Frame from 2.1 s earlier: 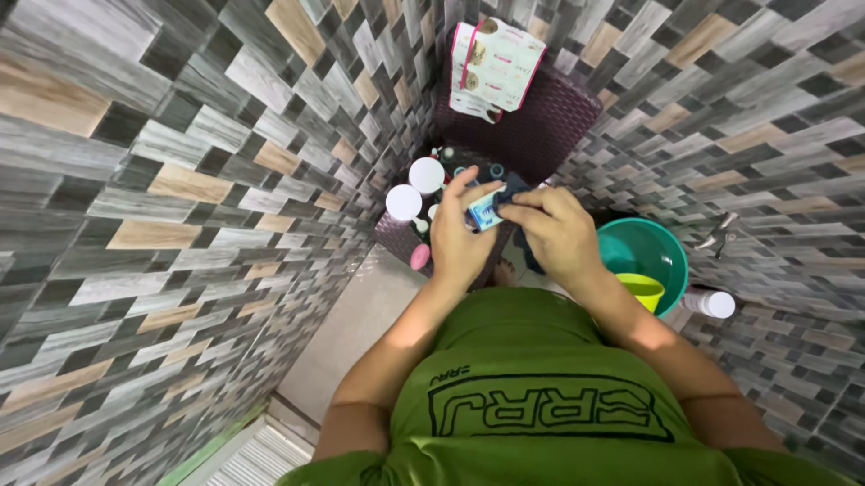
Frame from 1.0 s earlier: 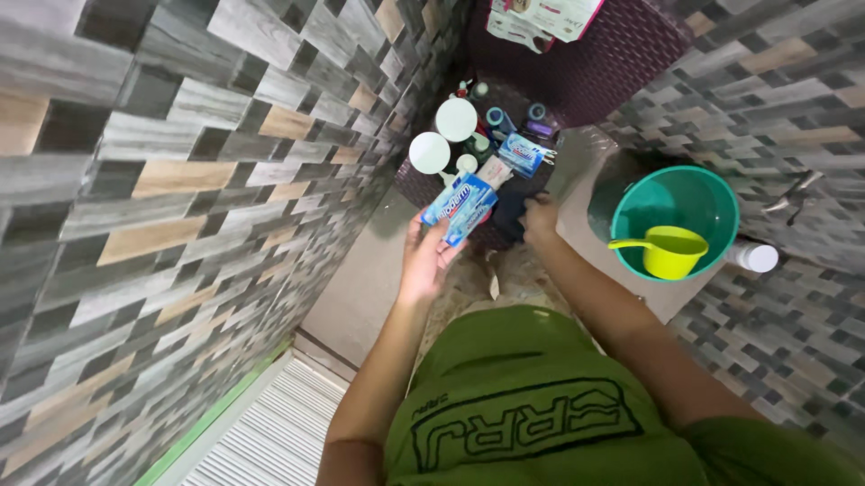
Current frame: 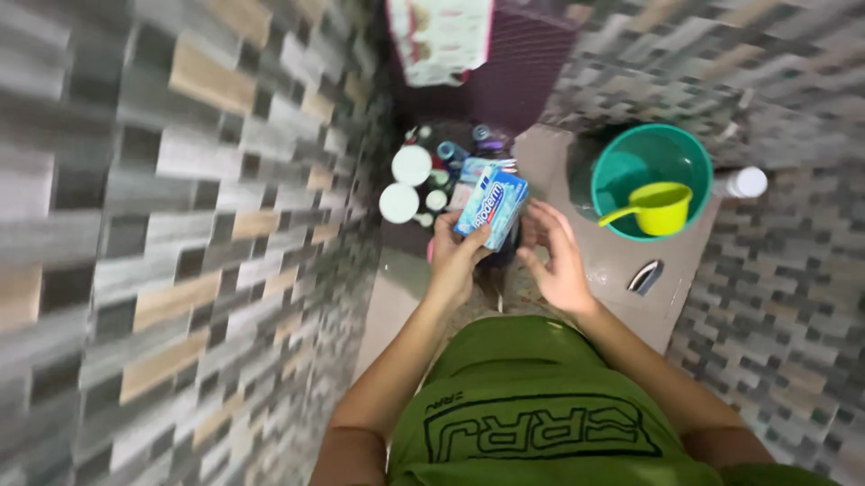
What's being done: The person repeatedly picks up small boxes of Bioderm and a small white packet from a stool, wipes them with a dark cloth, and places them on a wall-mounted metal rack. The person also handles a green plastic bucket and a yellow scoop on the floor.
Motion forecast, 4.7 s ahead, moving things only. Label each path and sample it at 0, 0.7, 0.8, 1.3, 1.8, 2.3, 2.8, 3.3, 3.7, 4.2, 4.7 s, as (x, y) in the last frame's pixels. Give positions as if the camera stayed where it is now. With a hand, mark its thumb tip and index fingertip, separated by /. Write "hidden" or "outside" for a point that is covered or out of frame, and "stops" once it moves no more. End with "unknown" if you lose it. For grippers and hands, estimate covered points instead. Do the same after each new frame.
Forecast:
blue Bioderm soap box: (492, 207) (819, 273) outside outside hidden hidden hidden hidden hidden hidden hidden
left hand: (484, 226)/(467, 214) (717, 302)/(728, 246) (763, 313)/(786, 261) outside outside unknown
right hand: (521, 250)/(531, 209) (750, 312)/(848, 291) (809, 333)/outside outside outside unknown

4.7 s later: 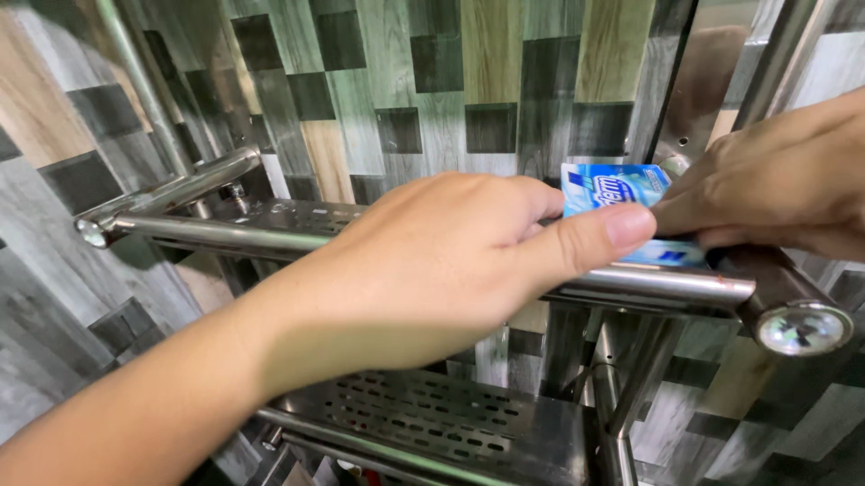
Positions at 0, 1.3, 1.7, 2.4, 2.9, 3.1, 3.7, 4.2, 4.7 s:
blue Bioderm soap box: (619, 205) (750, 368) hidden hidden hidden hidden hidden hidden hidden
left hand: (640, 227)/(514, 302) outside outside outside outside outside unknown
right hand: (707, 233)/(644, 217) outside outside outside outside unknown

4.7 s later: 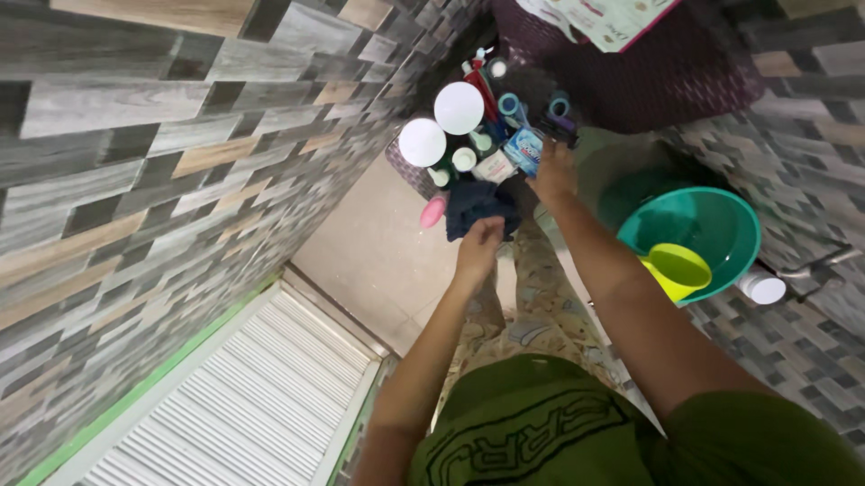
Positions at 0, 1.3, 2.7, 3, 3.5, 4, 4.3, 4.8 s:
blue Bioderm soap box: (524, 150) (446, 237) (426, 297) (422, 356) (415, 377) (406, 385) (405, 397) (398, 408)
dark navy cloth: (478, 207) (478, 207) (494, 266) (486, 337) (441, 370) (412, 388) (423, 368) (421, 436)
left hand: (499, 230)/(501, 222) (443, 250)/(416, 218) (405, 318)/(403, 253) (419, 397)/(392, 308) (410, 410)/(388, 338) (399, 419)/(374, 348) (400, 425)/(376, 363) (392, 441)/(368, 367)
right hand: (525, 179)/(548, 131) (473, 233)/(473, 218) (517, 281)/(522, 272) (484, 368)/(488, 350) (426, 411)/(398, 416) (399, 439)/(375, 443) (408, 430)/(386, 434) (391, 439)/(384, 449)

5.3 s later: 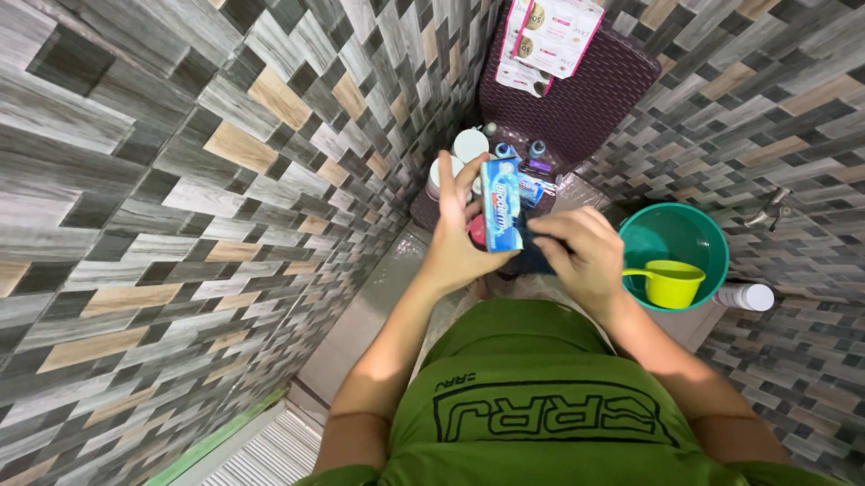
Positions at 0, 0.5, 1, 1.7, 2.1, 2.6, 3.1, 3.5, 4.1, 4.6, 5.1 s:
blue Bioderm soap box: (501, 205) (520, 225) (517, 226) (512, 220) (499, 208) (503, 203) (506, 205) (507, 218) (515, 216) (528, 200) (528, 200)
dark navy cloth: (530, 251) (530, 188) (545, 256) (509, 213) (539, 254) (537, 221) (522, 260) (535, 256) (543, 262) (550, 265) (529, 230)
left hand: (518, 247)/(440, 150) (534, 256)/(483, 168) (535, 260)/(484, 168) (526, 258)/(475, 163) (521, 258)/(465, 165) (507, 221)/(501, 175) (474, 207)/(477, 177) (487, 216)/(503, 188) (491, 216)/(508, 188) (494, 207)/(500, 188) (484, 203)/(505, 205)
right hand: (534, 239)/(537, 226) (537, 208)/(533, 197) (534, 209)/(531, 200) (523, 236)/(510, 226) (539, 222)/(538, 214) (526, 243)/(514, 232) (536, 253)/(525, 246) (535, 221)/(526, 209) (550, 210)/(543, 198) (553, 218)/(546, 207) (529, 239)/(520, 230)

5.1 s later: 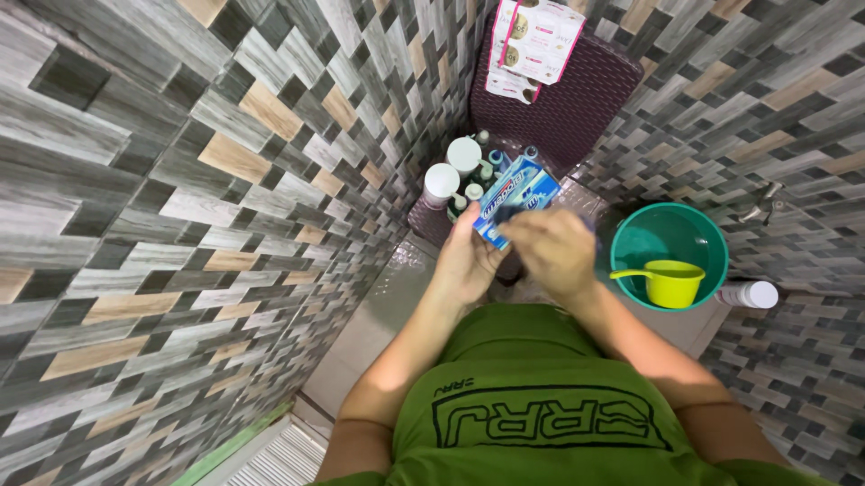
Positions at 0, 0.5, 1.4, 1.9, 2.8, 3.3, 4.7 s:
blue Bioderm soap box: (515, 200) (504, 205) (459, 224) (455, 216) (477, 199) (588, 192) hidden
left hand: (472, 204)/(493, 206) (464, 209)/(488, 212) (439, 236)/(439, 225) (444, 235)/(434, 218) (468, 217)/(458, 195) (560, 216)/(560, 172) outside
right hand: (514, 236)/(504, 227) (517, 213)/(511, 209) (520, 220)/(525, 201) (502, 221)/(507, 208) (514, 212)/(512, 193) (572, 257)/(614, 206) outside

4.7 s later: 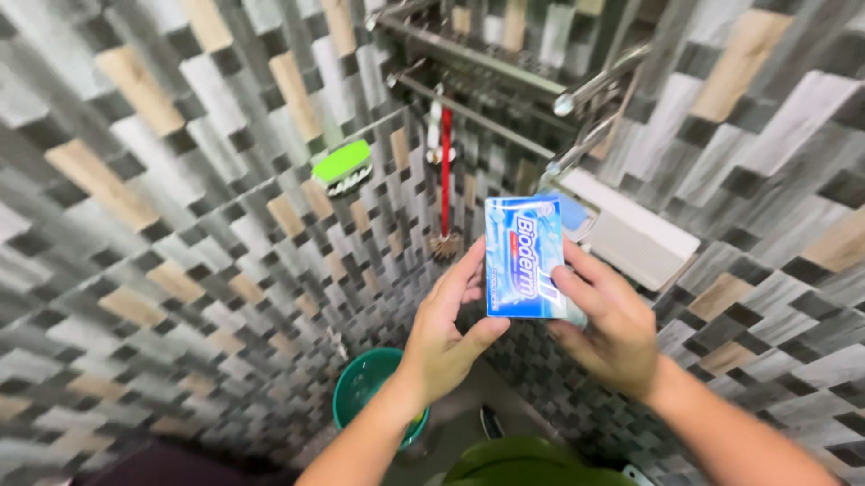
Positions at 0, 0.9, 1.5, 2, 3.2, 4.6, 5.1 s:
blue Bioderm soap box: (524, 257) outside outside outside outside hidden hidden
left hand: (508, 322)/(480, 239) outside outside outside outside (469, 328)/(469, 297) (393, 439)/(388, 420)
right hand: (549, 317)/(557, 270) outside outside outside outside (558, 287)/(548, 263) (435, 395)/(418, 378)

